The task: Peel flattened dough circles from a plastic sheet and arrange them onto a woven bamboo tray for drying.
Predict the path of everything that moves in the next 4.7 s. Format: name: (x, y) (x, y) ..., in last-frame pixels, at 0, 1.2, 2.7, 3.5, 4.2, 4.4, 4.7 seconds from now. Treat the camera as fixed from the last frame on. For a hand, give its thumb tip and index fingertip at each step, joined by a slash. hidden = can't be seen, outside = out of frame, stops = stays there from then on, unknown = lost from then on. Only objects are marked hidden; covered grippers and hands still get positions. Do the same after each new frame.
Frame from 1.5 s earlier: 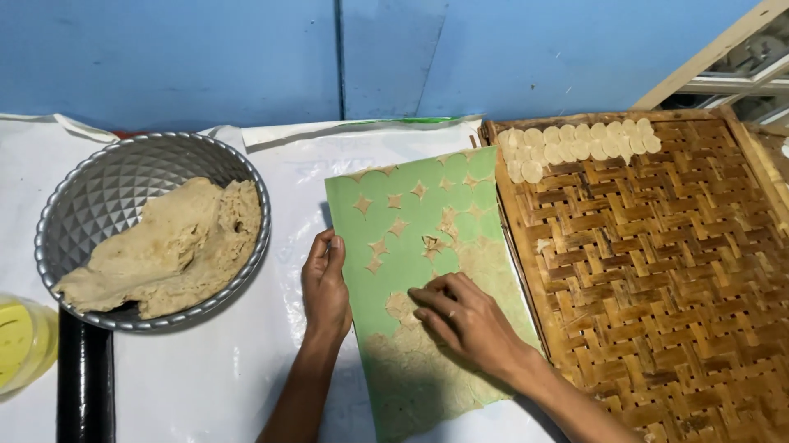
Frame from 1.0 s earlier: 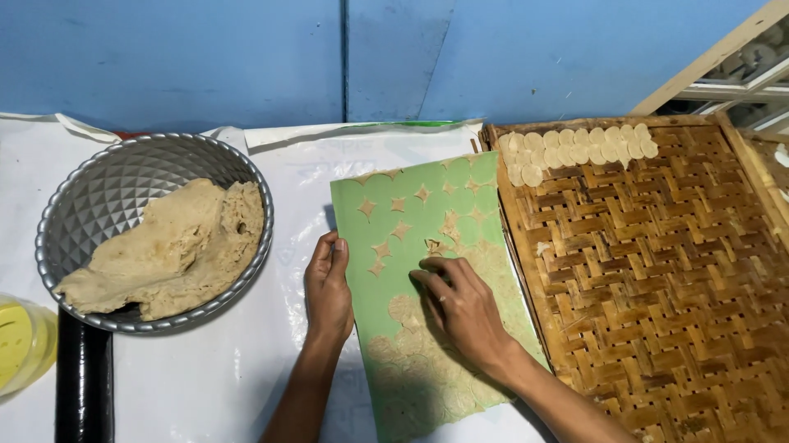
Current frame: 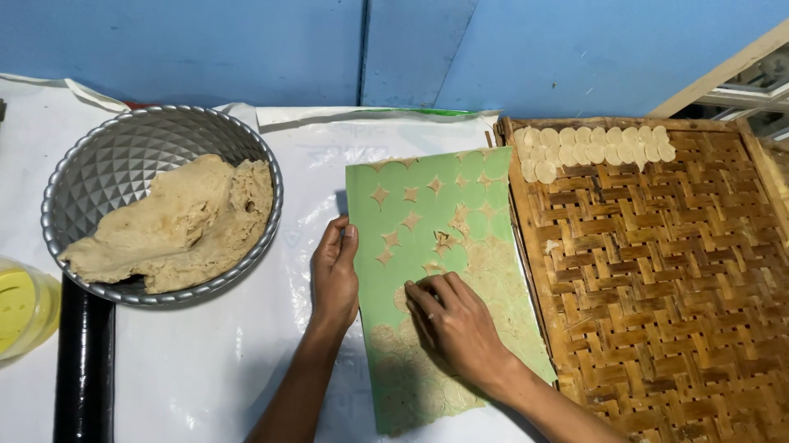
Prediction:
flat dough circle: (406, 298) (513, 224) (565, 167) stops
flat dough circle: hidden hidden (436, 288) (437, 287) (475, 246) (524, 226) (570, 177)
right hand: (413, 305)/(409, 284) (529, 228)/(529, 222) (447, 296)/(443, 287) (436, 293)/(435, 281) (494, 265)/(491, 257) (537, 229)/(540, 223) (582, 178)/(584, 178)

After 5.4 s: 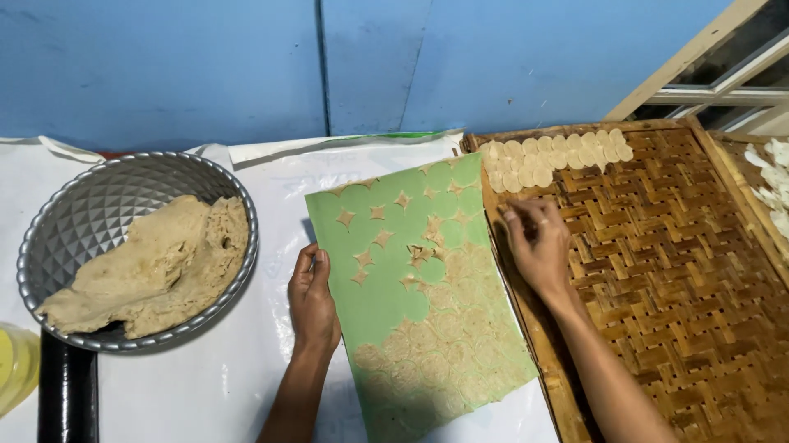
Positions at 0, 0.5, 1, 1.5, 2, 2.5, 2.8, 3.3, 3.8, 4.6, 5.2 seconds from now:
flat dough circle: hidden (440, 302) (442, 298) (476, 267) (544, 190) (555, 172) stops
flat dough circle: hidden hidden hidden hidden hidden hidden hidden (461, 268) (460, 266) (456, 267) (497, 251)
right hand: (506, 216)/(508, 204) (446, 300)/(439, 291) (445, 302)/(448, 297) (490, 270)/(487, 263) (555, 190)/(556, 186) (565, 174)/(566, 167) (566, 175)/(567, 167) (465, 270)/(461, 261) (456, 267)/(458, 261) (461, 268)/(461, 262) (502, 247)/(497, 239)

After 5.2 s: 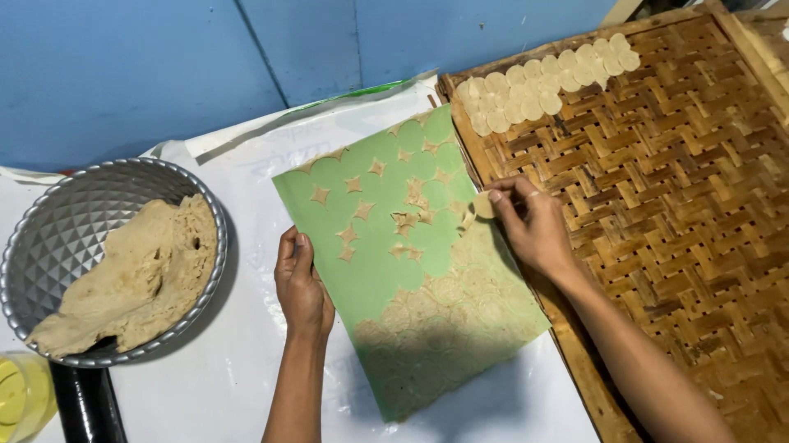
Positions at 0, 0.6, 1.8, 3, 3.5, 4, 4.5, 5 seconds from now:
flat dough circle: (486, 206) (562, 115) (569, 94) stops
flat dough circle: hidden hidden hidden (464, 227) (479, 227) (490, 215) (571, 113) (582, 91)
right hand: (493, 199)/(487, 192) (574, 106)/(575, 105) (567, 119)/(563, 105) (503, 231)/(503, 222) (483, 222)/(486, 215) (500, 213)/(499, 205) (587, 111)/(586, 106) (594, 86)/(594, 78)

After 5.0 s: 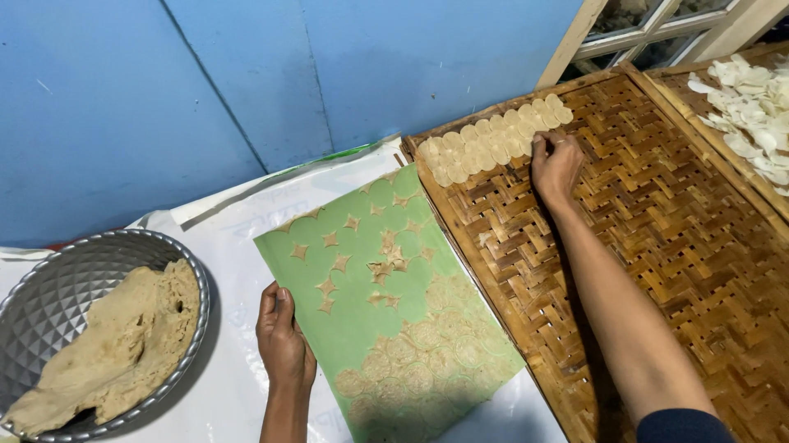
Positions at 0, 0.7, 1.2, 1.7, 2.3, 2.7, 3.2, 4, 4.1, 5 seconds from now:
flat dough circle: hidden (437, 311) (438, 309) (438, 297) (536, 160) (546, 143) stops
right hand: (540, 142)/(540, 135) (449, 305)/(432, 299) (442, 308)/(443, 308) (450, 293)/(442, 290) (547, 158)/(546, 152) (553, 141)/(553, 134) (507, 189)/(510, 178) (463, 300)/(467, 299) (468, 304)/(466, 294) (465, 299)/(473, 298)

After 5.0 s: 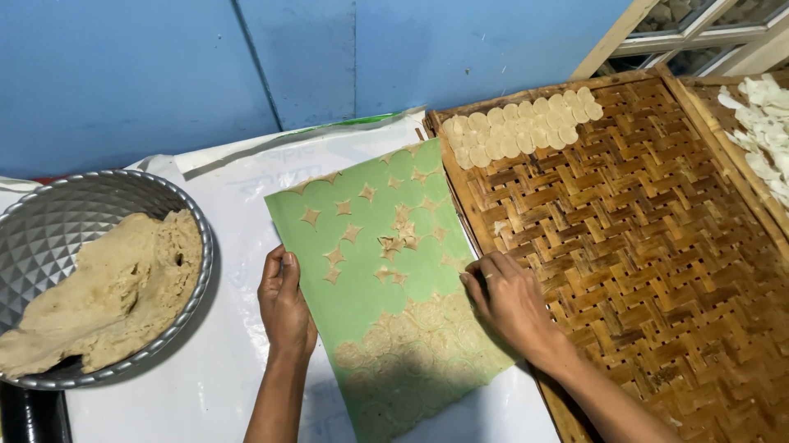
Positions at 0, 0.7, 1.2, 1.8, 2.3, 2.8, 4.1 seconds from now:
green plastic sheet with dough: (392, 287) (389, 286) (386, 276) (389, 269) (386, 274) (389, 277) (384, 267)
flat dough circle: (473, 278) (512, 228) (569, 132) (580, 124) stops
flat dough circle: hidden hidden hidden hidden (455, 299) (455, 300) (583, 127)
right hand: (470, 278)/(477, 278) (526, 226)/(517, 221) (582, 136)/(579, 132) (588, 126)/(597, 118) (463, 299)/(453, 292) (455, 300)/(460, 301) (598, 127)/(597, 118)

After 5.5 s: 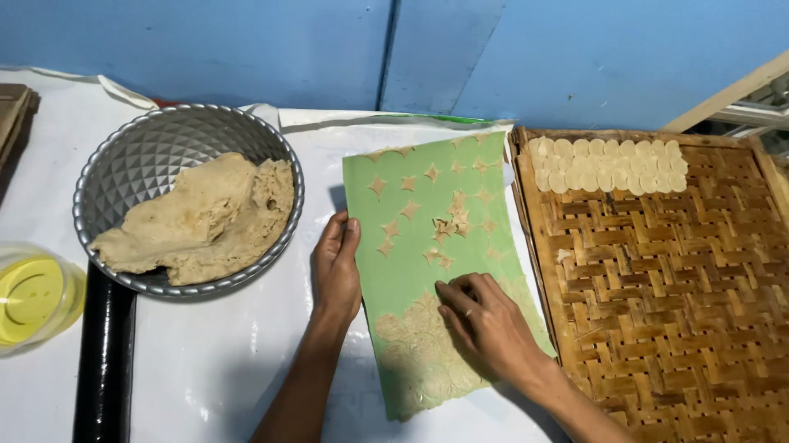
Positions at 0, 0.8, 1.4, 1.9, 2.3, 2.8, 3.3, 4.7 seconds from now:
flat dough circle: (441, 302) (443, 318) (535, 249) (552, 195) (556, 196) (550, 198) stops
right hand: (443, 305)/(438, 290) (448, 322)/(444, 315) (545, 252)/(540, 246) (557, 195)/(560, 192) (559, 203)/(563, 192) (421, 325)/(408, 304) (419, 332)/(418, 323) (435, 343)/(437, 345)

